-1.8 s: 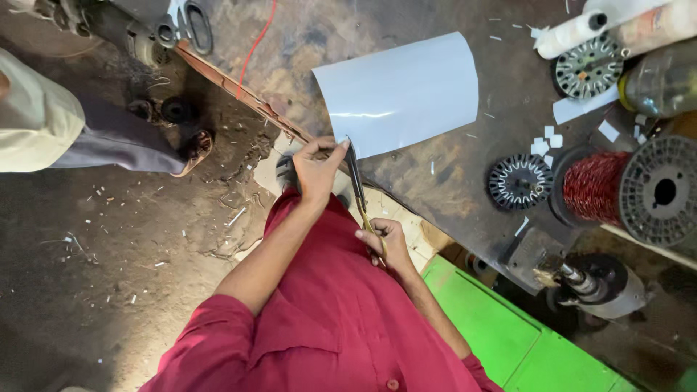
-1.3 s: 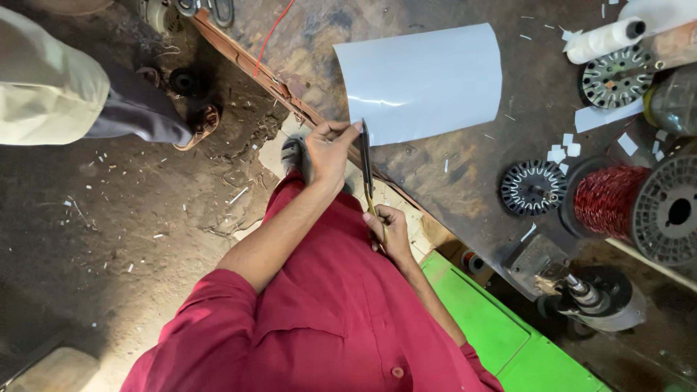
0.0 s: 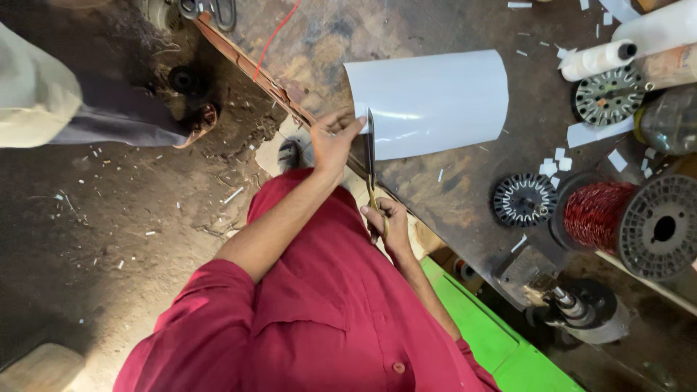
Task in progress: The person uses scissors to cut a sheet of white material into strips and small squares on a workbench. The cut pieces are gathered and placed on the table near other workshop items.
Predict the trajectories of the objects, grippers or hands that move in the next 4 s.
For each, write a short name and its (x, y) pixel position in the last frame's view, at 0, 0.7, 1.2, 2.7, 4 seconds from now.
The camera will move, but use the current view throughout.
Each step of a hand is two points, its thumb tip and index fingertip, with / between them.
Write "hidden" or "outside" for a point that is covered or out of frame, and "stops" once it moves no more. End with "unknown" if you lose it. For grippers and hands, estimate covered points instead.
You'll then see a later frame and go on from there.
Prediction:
brass-handled scissors: (370, 180) (370, 167) (374, 160) (370, 114) outside
large white sheet: (429, 103) (429, 102) (430, 94) (423, 68) outside
left hand: (362, 120)/(357, 110) (361, 121)/(357, 111) (364, 93)/(359, 74) (358, 47)/(354, 27) (343, 87)/(346, 81)
right hand: (363, 207)/(369, 220) (363, 194)/(371, 207) (374, 188)/(372, 197) (365, 159)/(360, 148) (442, 18)/(444, 12)

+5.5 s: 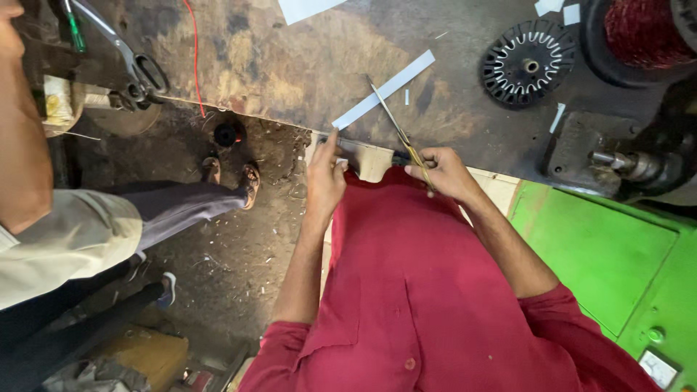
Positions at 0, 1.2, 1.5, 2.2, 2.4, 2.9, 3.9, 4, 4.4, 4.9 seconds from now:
brass-handled scissors: (401, 134) (394, 161) (399, 163) (398, 157) (398, 158) (402, 157) (392, 177) (393, 176) (418, 148) (398, 168)
long white strip: (383, 90) (383, 90) (376, 113) (366, 111) (362, 113) (354, 116) (340, 116) (337, 111) (323, 111) (323, 111)
small white square: hidden (339, 159) (338, 145) (344, 145) (343, 144) (343, 143) (345, 137) stops
left hand: (339, 166)/(335, 131) (339, 158)/(336, 152) (334, 148)/(331, 138) (341, 149)/(336, 143) (339, 148)/(336, 143) (339, 147)/(336, 142) (340, 141)/(338, 138) (343, 140)/(340, 137) (390, 113)/(386, 97) (333, 162)/(332, 155)
right hand: (407, 169)/(416, 176) (409, 192)/(414, 199) (410, 191)/(417, 196) (413, 191)/(423, 196) (412, 192)/(422, 196) (420, 190)/(425, 200) (403, 207)/(416, 211) (403, 207)/(419, 211) (422, 191)/(430, 198) (411, 194)/(423, 204)

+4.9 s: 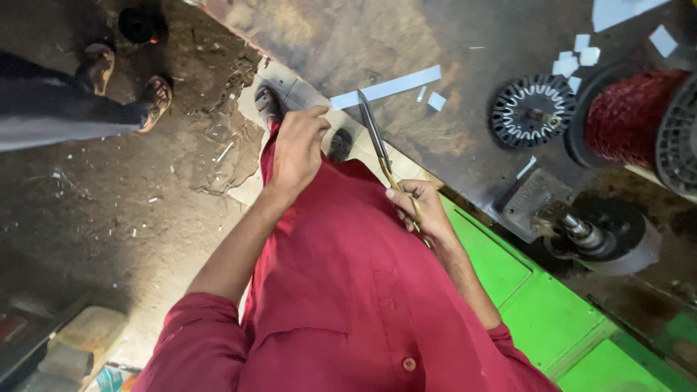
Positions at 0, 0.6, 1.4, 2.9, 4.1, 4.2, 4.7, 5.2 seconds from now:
brass-handled scissors: (383, 161) (384, 161) (388, 160) (416, 148) (386, 159) (385, 157) (390, 184) (376, 169)
long white strip: (387, 88) (381, 87) (388, 88) (397, 64) (374, 88) stops
small white square: hidden hidden hidden (432, 110) (464, 117) stops
left hand: (321, 130)/(325, 122) (339, 106)/(335, 98) (337, 107)/(336, 101) (406, 108)/(410, 92) (331, 110)/(327, 104) stops
right hand: (388, 192)/(396, 206) (387, 190)/(394, 204) (398, 193)/(399, 207) (407, 193)/(411, 202) (389, 188)/(401, 202) (389, 188)/(400, 204) (403, 209)/(399, 216) (379, 200)/(387, 210)

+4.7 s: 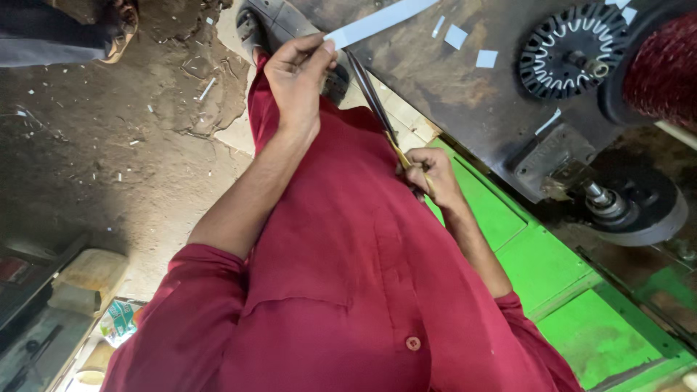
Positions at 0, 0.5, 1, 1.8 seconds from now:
brass-handled scissors: (392, 138) (378, 122) (391, 111) (387, 119)
long white strip: (381, 19) (382, 25) (396, 15) (396, 15)
small white square: hidden hidden (355, 39) (512, 47)
small white square: (335, 39) (336, 42) (349, 41) (309, 59)
left hand: (327, 45)/(324, 37) (328, 48)/(324, 41) (349, 43)/(344, 30) (306, 58)/(302, 47)
right hand: (406, 167)/(400, 174) (380, 158)/(388, 168) (388, 155)/(397, 163) (391, 151)/(405, 169)

